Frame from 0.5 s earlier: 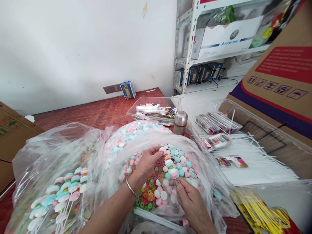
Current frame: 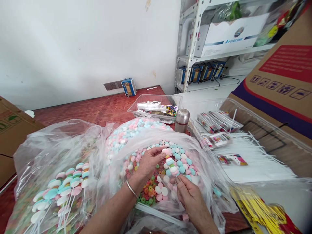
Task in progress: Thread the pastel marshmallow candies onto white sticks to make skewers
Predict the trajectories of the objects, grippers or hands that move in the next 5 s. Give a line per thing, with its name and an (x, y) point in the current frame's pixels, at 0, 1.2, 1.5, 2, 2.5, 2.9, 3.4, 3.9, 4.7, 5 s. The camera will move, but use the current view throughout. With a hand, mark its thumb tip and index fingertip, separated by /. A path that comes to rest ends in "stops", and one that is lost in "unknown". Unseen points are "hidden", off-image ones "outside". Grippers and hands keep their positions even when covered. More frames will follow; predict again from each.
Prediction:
pastel marshmallow skewer: (171, 163) (167, 162) (168, 162) (168, 164) (164, 161) (71, 174) (118, 177) (113, 183) (60, 184) (57, 200)
left hand: (169, 153)/(168, 148) (164, 150)/(164, 145) (164, 147)/(166, 148) (165, 152)/(166, 146) (162, 155)/(162, 147) (80, 170)/(81, 158) (108, 176)/(112, 166) (93, 170)/(103, 164) (64, 177)/(62, 171) (104, 180)/(106, 171)
right hand: (176, 178)/(169, 182) (171, 178)/(167, 185) (172, 177)/(166, 183) (170, 177)/(165, 182) (165, 172)/(162, 178) unknown

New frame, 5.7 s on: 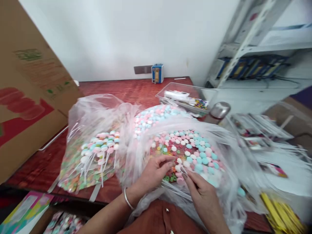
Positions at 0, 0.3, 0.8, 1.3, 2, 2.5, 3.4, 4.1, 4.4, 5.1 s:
white skewer stick: (185, 172) (183, 169) (204, 178) (206, 178) (204, 176) (203, 176) (200, 165) (200, 167) (200, 167) (199, 172)
blue and white marshmallow: hidden hidden hidden hidden hidden (200, 141) (195, 148) (194, 149) (195, 151) (195, 162)
left hand: (174, 163)/(178, 159) (182, 162)/(181, 160) (180, 149)/(186, 153) (187, 157)/(191, 159) (194, 140)/(196, 141) (200, 144)/(203, 142) (201, 154)/(193, 146) (197, 153)/(194, 148) (197, 155)/(196, 150) (172, 155)/(178, 153)
right hand: (184, 176)/(179, 170) (182, 172)/(176, 167) (206, 180)/(199, 181) (208, 179)/(201, 184) (205, 178)/(201, 184) (205, 178)/(201, 185) (203, 171)/(192, 167) (203, 168)/(191, 167) (202, 167)/(190, 165) (197, 168)/(197, 180)

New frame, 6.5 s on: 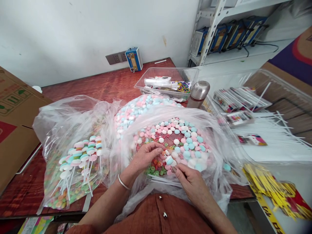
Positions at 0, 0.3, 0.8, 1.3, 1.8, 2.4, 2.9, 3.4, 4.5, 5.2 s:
white skewer stick: (173, 168) (174, 168) (173, 168) (176, 164) (180, 158) (197, 158) (194, 161) (192, 160) (198, 147) (192, 160)
blue and white marshmallow: (169, 161) (171, 161) (169, 161) (173, 158) (178, 155) (194, 149) (191, 150) (189, 151) (198, 139) (189, 154)
orange gummy ring: hidden hidden (164, 153) (170, 153) (176, 151) (193, 144) (190, 146) (188, 146) (197, 134) (185, 149)
blue and white marshmallow: hidden hidden hidden hidden hidden hidden hidden hidden (187, 139) (178, 134)
left hand: (164, 149)/(165, 150) (157, 158)/(159, 159) (162, 154)/(163, 152) (171, 153)/(171, 152) (176, 153)/(176, 153) (172, 128)/(174, 130) (175, 130)/(176, 132) (175, 126)/(176, 125) (193, 144)/(189, 139) (180, 139)/(179, 133)
right hand: (174, 167)/(175, 179) (175, 168)/(175, 179) (173, 168)/(174, 180) (175, 164)/(177, 175) (177, 158)/(174, 161) (197, 152)/(191, 158) (193, 153)/(188, 159) (192, 154)/(187, 160) (192, 146)/(190, 150) (191, 159)/(187, 168)

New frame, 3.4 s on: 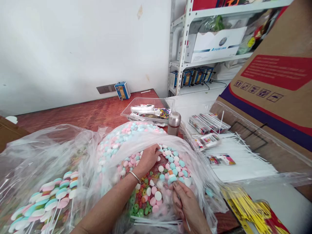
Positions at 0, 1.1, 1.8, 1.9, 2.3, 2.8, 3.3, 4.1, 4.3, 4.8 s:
white skewer stick: (175, 189) (178, 174) (174, 190) (174, 190) (173, 189) (171, 184) (166, 181) (167, 185) (167, 190) (154, 201)
blue and white marshmallow: (172, 179) (177, 165) (170, 184) (170, 183) (170, 181) (168, 178) (163, 175) (165, 179) (164, 185) (150, 194)
orange gummy ring: (171, 174) (176, 160) (167, 177) (167, 177) (167, 175) (166, 172) (161, 170) (163, 174) (162, 179) (148, 190)
blue and white marshmallow: hidden (167, 166) (159, 162) (160, 162) (162, 164) (164, 167) (159, 166) (161, 169) (159, 173) (144, 185)
left hand: (159, 152)/(160, 151) (172, 171)/(170, 166) (162, 167)/(161, 160) (162, 167)/(161, 161) (163, 168)/(165, 163) (163, 171)/(167, 165) (152, 162)/(155, 153) (152, 172)/(159, 169) (146, 199)/(148, 202) (133, 177)/(134, 177)
right hand: (174, 182)/(171, 189) (173, 174)/(172, 178) (172, 189)/(170, 201) (172, 188)/(170, 200) (171, 185)/(168, 192) (168, 181)/(166, 188) (163, 181)/(163, 191) (164, 189)/(163, 195) (165, 193)/(168, 205) (153, 202)/(159, 217)

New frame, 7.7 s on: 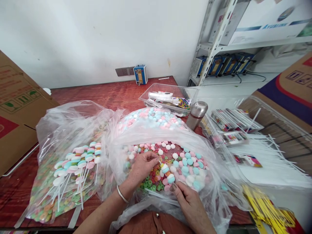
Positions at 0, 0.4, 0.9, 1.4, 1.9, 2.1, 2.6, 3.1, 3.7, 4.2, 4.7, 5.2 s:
white skewer stick: (174, 185) (173, 186) (176, 177) (200, 159) (202, 165) (203, 166) (213, 172) (218, 180) (212, 180) (208, 180) (208, 180) (202, 178)
blue and white marshmallow: (171, 179) (171, 179) (174, 173) (196, 154) (199, 159) (200, 160) (211, 166) (217, 173) (211, 173) (206, 173) (206, 173) (200, 172)
orange gummy ring: (168, 174) (168, 174) (172, 169) (194, 149) (198, 154) (198, 156) (209, 161) (216, 168) (210, 168) (205, 167) (205, 167) (199, 166)
blue and white marshmallow: (165, 169) (165, 169) (169, 166) (193, 145) (196, 150) (196, 151) (208, 155) (214, 162) (208, 162) (204, 161) (203, 161) (197, 160)
yellow gummy ring: (162, 165) (163, 165) (167, 163) (191, 141) (193, 146) (194, 147) (206, 150) (213, 155) (206, 156) (202, 156) (201, 156) (195, 154)
clear plastic bag of mixed candies: (166, 168) (166, 168) (166, 168) (169, 161) stops
left hand: (160, 159)/(159, 160) (164, 161)/(160, 162) (170, 164)/(167, 159) (177, 125)/(175, 119) (174, 143)/(177, 144) (175, 141)/(176, 144) (180, 146)/(179, 146) (179, 136)/(180, 137) (174, 137)/(177, 136) (174, 141)/(177, 143) (180, 144)/(182, 145) (180, 142)/(182, 140)
right hand: (173, 185)/(174, 198) (172, 185)/(174, 198) (175, 177)/(170, 182) (198, 159)/(191, 156) (201, 164)/(193, 158) (202, 165)/(193, 160) (210, 171)/(201, 165) (215, 178)/(206, 173) (209, 178)/(200, 173) (206, 178)/(197, 174) (205, 179)/(196, 175) (201, 178)/(193, 181)

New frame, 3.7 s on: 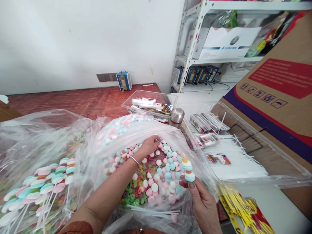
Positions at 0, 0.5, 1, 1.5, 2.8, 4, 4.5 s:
white skewer stick: (191, 184) (188, 184) (187, 184) (183, 183) (170, 184) (160, 179) (152, 209)
blue and white marshmallow: (190, 177) (186, 177) (186, 177) (181, 177) (168, 178) (159, 172) (151, 203)
orange gummy ring: (189, 172) (185, 172) (185, 172) (179, 171) (166, 172) (157, 167) hidden
blue and white marshmallow: (187, 166) (183, 166) (183, 166) (177, 165) (164, 166) (155, 162) (148, 189)
yellow gummy ring: (185, 160) (181, 161) (181, 160) (176, 160) (162, 161) (154, 158) hidden
pink and white marshmallow: hidden hidden hidden (162, 147) (160, 155) (153, 152) (145, 170)
left hand: (157, 143)/(161, 142) (158, 148)/(160, 149) (163, 149)/(166, 151) (163, 148)/(165, 146) (162, 157)/(162, 152) (153, 148)/(155, 156) (142, 168)/(150, 173)
right hand: (188, 183)/(181, 178) (185, 183)/(178, 179) (185, 183)/(178, 180) (181, 183)/(175, 187) (167, 181)/(164, 189) (161, 183)/(157, 177) unknown

